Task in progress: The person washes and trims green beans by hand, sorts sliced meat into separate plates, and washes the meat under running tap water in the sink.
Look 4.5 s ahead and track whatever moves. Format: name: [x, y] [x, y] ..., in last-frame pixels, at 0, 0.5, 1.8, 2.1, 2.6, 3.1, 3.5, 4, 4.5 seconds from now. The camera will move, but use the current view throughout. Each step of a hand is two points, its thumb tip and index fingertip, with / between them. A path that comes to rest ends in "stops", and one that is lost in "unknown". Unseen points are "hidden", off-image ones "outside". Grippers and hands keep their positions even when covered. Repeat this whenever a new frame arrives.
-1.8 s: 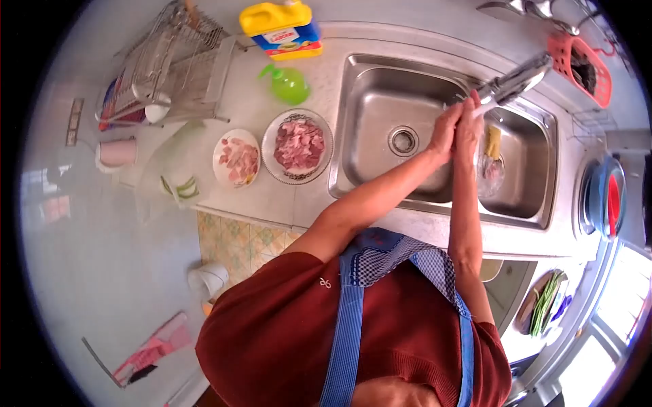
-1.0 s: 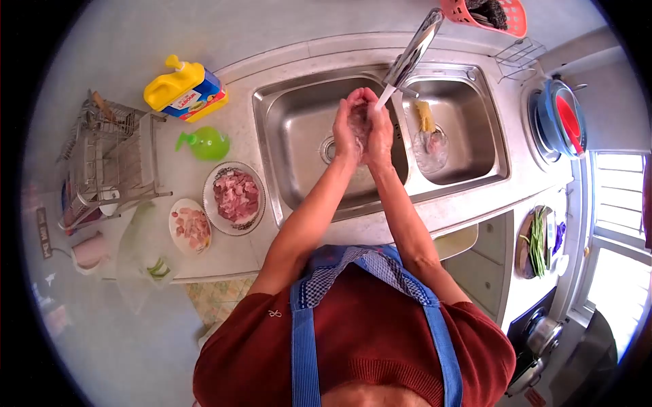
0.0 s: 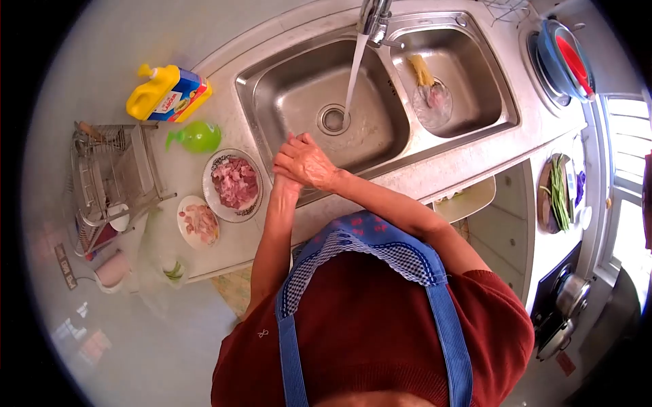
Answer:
left hand: [293, 135]/[303, 131] [300, 129]/[309, 128] [276, 142]/[287, 134] [283, 153]/[292, 145] [200, 189]/[210, 179] [212, 175]/[209, 166] [219, 183]/[200, 175] [217, 190]/[201, 179] [221, 177]/[210, 174]
right hand: [279, 169]/[283, 162] [290, 149]/[286, 142] [277, 153]/[275, 145] [278, 157]/[278, 152] [243, 152]/[234, 143] [332, 150]/[328, 148] [338, 99]/[335, 97] [256, 156]/[251, 152] [248, 188]/[254, 176]

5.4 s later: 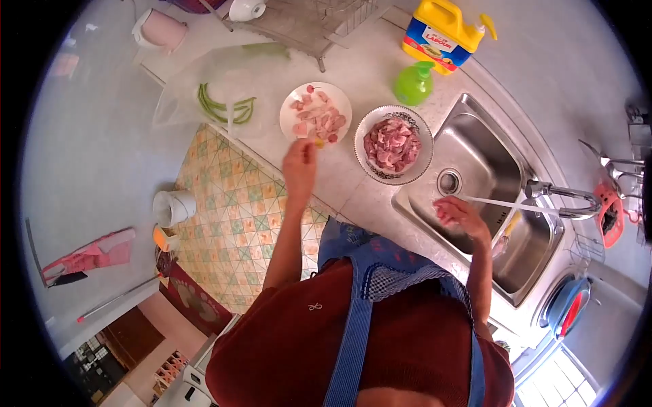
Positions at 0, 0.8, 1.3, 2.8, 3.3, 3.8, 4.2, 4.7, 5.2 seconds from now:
small white plate with flower print: [316, 115] [319, 167] [477, 227] [480, 210] [481, 200] [490, 207] [491, 194] [494, 212] [481, 210]
pale fatty meat pieces: [319, 117] [321, 171] [472, 228] [461, 219] [447, 196] [438, 191] [429, 183] [424, 187] [419, 190]
left hand: [317, 145]/[315, 144] [284, 174]/[288, 173] [474, 222]/[485, 200] [475, 204]/[478, 214] [458, 179]/[461, 187] [450, 178]/[450, 184] [444, 171]/[448, 177] [438, 205]/[432, 206] [465, 209]/[467, 187]
right hand: [446, 205]/[438, 207] [396, 209]/[384, 203] [485, 251]/[477, 240] [485, 196]/[488, 202] [492, 218]/[484, 217] [501, 220]/[498, 216] [494, 205]/[487, 198] [499, 226]/[497, 221] [492, 221]/[482, 219]

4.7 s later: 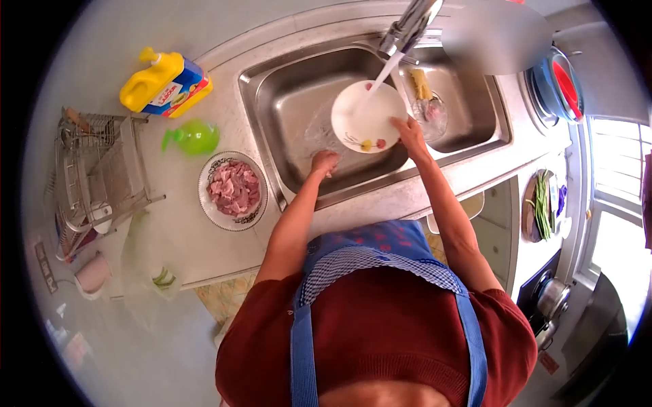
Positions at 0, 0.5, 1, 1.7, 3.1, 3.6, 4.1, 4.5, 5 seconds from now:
small white plate with flower print: [369, 117] [358, 131] [351, 124] hidden [526, 145] stops
pale fatty meat pieces: [310, 163] [314, 166] [318, 169] [318, 169] [318, 169] [324, 171] [321, 174] [318, 154] [320, 178]
left hand: [338, 159]/[337, 164] [345, 147]/[327, 128] [366, 137]/[356, 111] [327, 124]/[332, 124] [310, 159]/[310, 152] [317, 164]/[315, 163] [314, 160]/[321, 165] [308, 138]/[314, 141] [309, 155]/[315, 160]
right hand: [392, 118]/[388, 114] [381, 123]/[376, 128] [381, 115]/[376, 115] [361, 124]/[358, 114] [522, 166]/[522, 169] [327, 168]/[318, 152] [316, 171]/[317, 163] [335, 128]/[330, 122] [329, 131]/[328, 128]

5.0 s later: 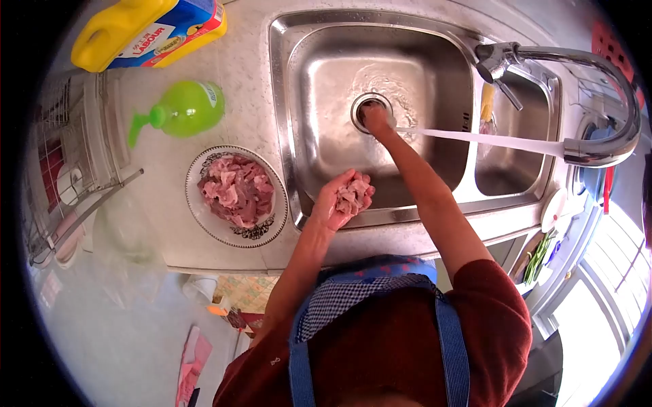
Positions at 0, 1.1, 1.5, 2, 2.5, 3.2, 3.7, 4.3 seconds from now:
pale fatty meat pieces: [352, 196] [355, 179] [379, 171] [416, 159] [464, 145] [459, 135] [467, 156] hidden
left hand: [349, 169]/[356, 179] [341, 158]/[356, 155] [463, 123]/[471, 105] [498, 135]/[493, 100] [487, 133]/[499, 113] [475, 141]/[473, 108] [464, 145]/[479, 108] [488, 150]/[481, 111]
right hand: [364, 115]/[363, 111] [445, 155]/[436, 164] [482, 147]/[476, 109] [513, 143]/[507, 101] [506, 150]/[498, 119] [491, 161]/[484, 131] [510, 165]/[502, 126] [494, 158]/[486, 109]

